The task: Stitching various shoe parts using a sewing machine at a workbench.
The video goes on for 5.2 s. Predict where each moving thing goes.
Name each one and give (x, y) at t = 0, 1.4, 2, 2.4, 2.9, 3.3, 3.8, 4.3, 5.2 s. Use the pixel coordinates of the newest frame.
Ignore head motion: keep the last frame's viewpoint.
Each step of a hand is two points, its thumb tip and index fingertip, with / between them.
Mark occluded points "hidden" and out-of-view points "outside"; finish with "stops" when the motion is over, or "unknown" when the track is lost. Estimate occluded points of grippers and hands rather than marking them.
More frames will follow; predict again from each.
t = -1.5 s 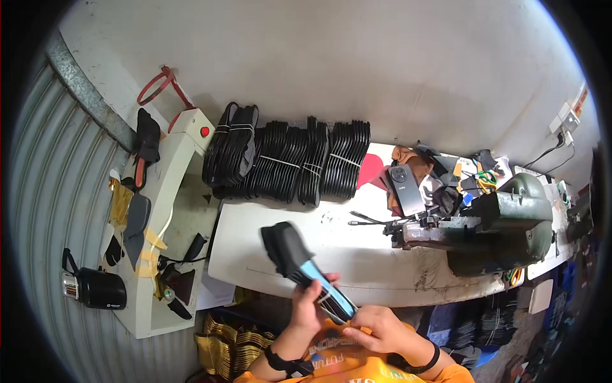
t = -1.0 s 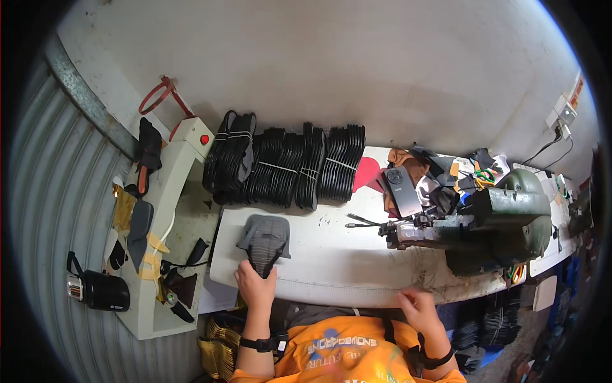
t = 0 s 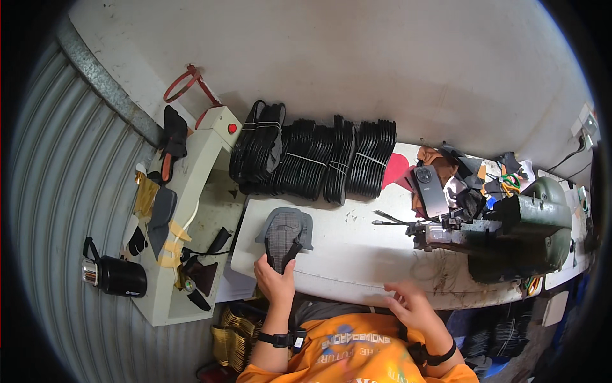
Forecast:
gray insole with black trim: hidden (383, 287) (403, 292) (365, 283) (369, 290) (368, 266) (411, 232) (417, 239) (408, 226)
left hand: (293, 262)/(268, 256) (381, 290)/(399, 284) (349, 283)/(392, 288) (379, 287)/(386, 274) (397, 301)/(401, 291) (395, 276)/(391, 261) (411, 223)/(412, 186) (425, 246)/(442, 213) (420, 224)/(421, 206)
right hand: (386, 301)/(388, 288) (419, 291)/(410, 299) (451, 286)/(447, 267) (405, 311)/(405, 294) (411, 304)/(419, 297) (420, 305)/(429, 282) (427, 272)/(422, 267) (424, 286)/(416, 278) (428, 254)/(424, 273)

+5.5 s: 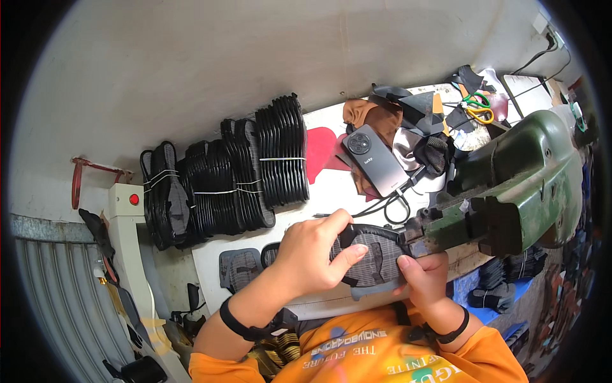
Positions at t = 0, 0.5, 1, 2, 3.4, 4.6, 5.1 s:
gray insole with black trim: (344, 256) (352, 265) (379, 289) (352, 373) outside (293, 283) (281, 288)
left hand: (362, 251)/(350, 228) (355, 255)/(341, 246) (383, 269)/(386, 268) (368, 333)/(381, 307) (365, 346)/(334, 290) (305, 300)/(284, 284) (252, 301)/(221, 294)
right hand: (396, 257)/(396, 279) (397, 249)/(399, 279) (413, 267)/(417, 266) (396, 325)/(399, 323) (377, 343)/(377, 329) outside unknown

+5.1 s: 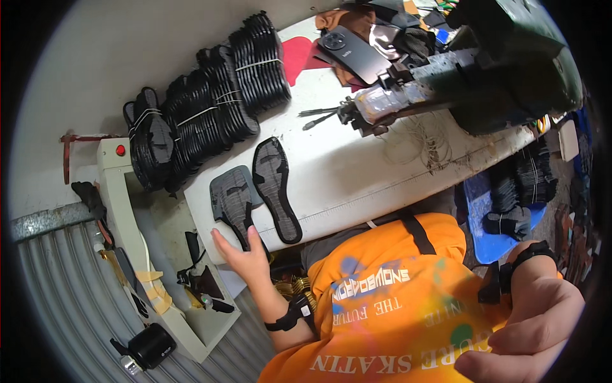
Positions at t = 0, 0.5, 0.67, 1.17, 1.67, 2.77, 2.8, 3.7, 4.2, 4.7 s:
gray insole with black trim: hidden (249, 220) (317, 210) (394, 213) (335, 235) (332, 245) (329, 244) (330, 250) (327, 220) (402, 206)
left hand: (249, 230)/(215, 229) (274, 231)/(246, 224) (335, 245)/(314, 226) (366, 275)/(374, 221) (326, 261)/(343, 195) (355, 259)/(359, 218) (353, 255)/(353, 213) (385, 237)/(380, 213) (337, 205)/(346, 183) (378, 226)/(380, 208)

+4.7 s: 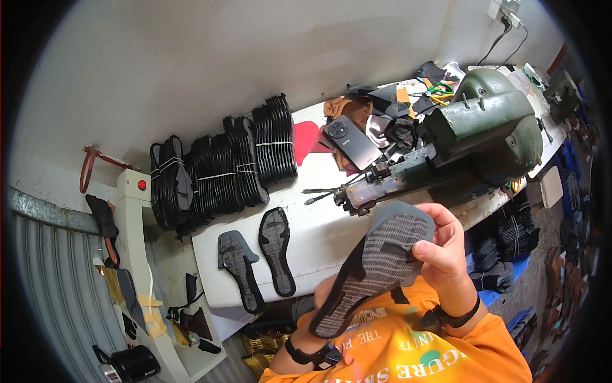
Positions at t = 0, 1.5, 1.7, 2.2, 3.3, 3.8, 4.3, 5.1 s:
gray insole with black trim: (375, 266) (322, 260) (340, 266) (353, 250) (347, 210) (338, 207) (328, 215) (364, 239)
left hand: (357, 283)/(360, 270) (334, 262)/(334, 246) (337, 269)/(341, 248) (351, 258)/(341, 189) (359, 199)/(364, 163) (347, 188)/(339, 171) (340, 190)/(325, 184) (358, 214)/(359, 225)
right hand: (416, 249)/(416, 203) (363, 282)/(354, 266) (356, 274)/(357, 269) (395, 242)/(386, 233) (376, 230)/(373, 238) (370, 213)/(374, 231) (372, 211)/(375, 231) (380, 218)/(387, 235)

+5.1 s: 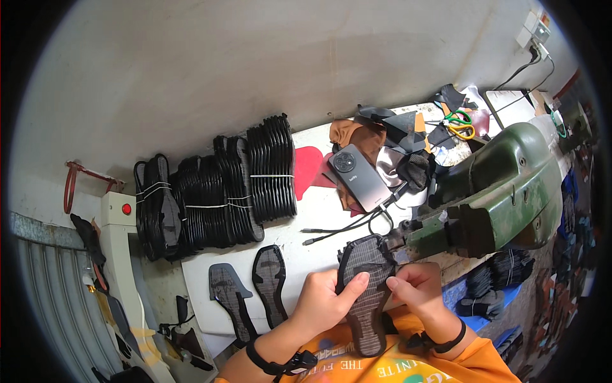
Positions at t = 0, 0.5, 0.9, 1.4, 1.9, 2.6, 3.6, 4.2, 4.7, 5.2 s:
gray insole with black trim: (366, 290) (369, 278) (361, 318) (346, 333) (330, 343) (264, 285) (266, 291) stops
gray insole with black trim: hidden hidden hidden hidden hidden hidden (236, 287) (226, 293) (292, 317) (310, 317)
left hand: (364, 276)/(363, 282) (360, 252)/(365, 267) (352, 312)/(359, 314) (333, 340)/(318, 309) (331, 356)/(307, 323) (291, 310)/(250, 297) (255, 310)/(233, 305) (255, 313)/(227, 310) (302, 361)/(305, 319) (319, 342)/(325, 320)
right hand: (386, 278)/(391, 293) (388, 260)/(391, 284) (380, 298)/(373, 315) (355, 357)/(356, 345) (350, 356)/(349, 345) (334, 337)/(327, 312) (342, 337)/(338, 322) (344, 341)/(339, 328) (345, 328)/(325, 330) (348, 351)/(333, 327)

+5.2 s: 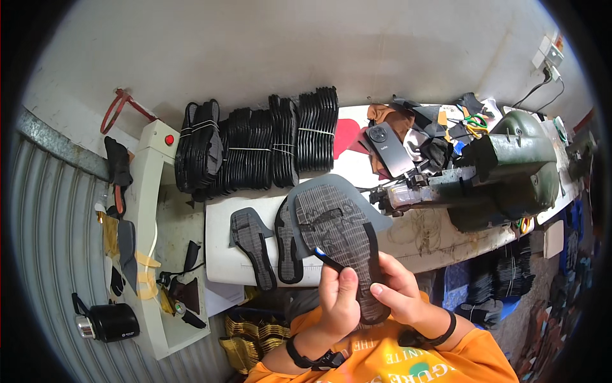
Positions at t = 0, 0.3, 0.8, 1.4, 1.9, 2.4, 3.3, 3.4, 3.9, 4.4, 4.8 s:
gray insole with black trim: (342, 242) (339, 265) (370, 269) (371, 274) (369, 271) (354, 272) (340, 269) (339, 268) (386, 243) (379, 208) (386, 199)
left hand: (348, 269)/(355, 248) (326, 268)/(344, 250) (366, 286)/(374, 256) (344, 275)/(378, 261) (343, 273)/(355, 253) (350, 275)/(362, 252) (355, 266)/(354, 245) (354, 268)/(354, 244) (368, 242)/(370, 234) (395, 216)/(407, 164) (400, 208)/(414, 165)
right hand: (373, 285)/(362, 256) (368, 299)/(360, 282) (388, 275)/(376, 258) (388, 272)/(376, 249) (383, 276)/(380, 262) (385, 273)/(380, 258) (374, 289)/(367, 277) (379, 283)/(372, 274) (379, 272)/(375, 259) (410, 241)/(401, 247) (407, 244)/(401, 247)

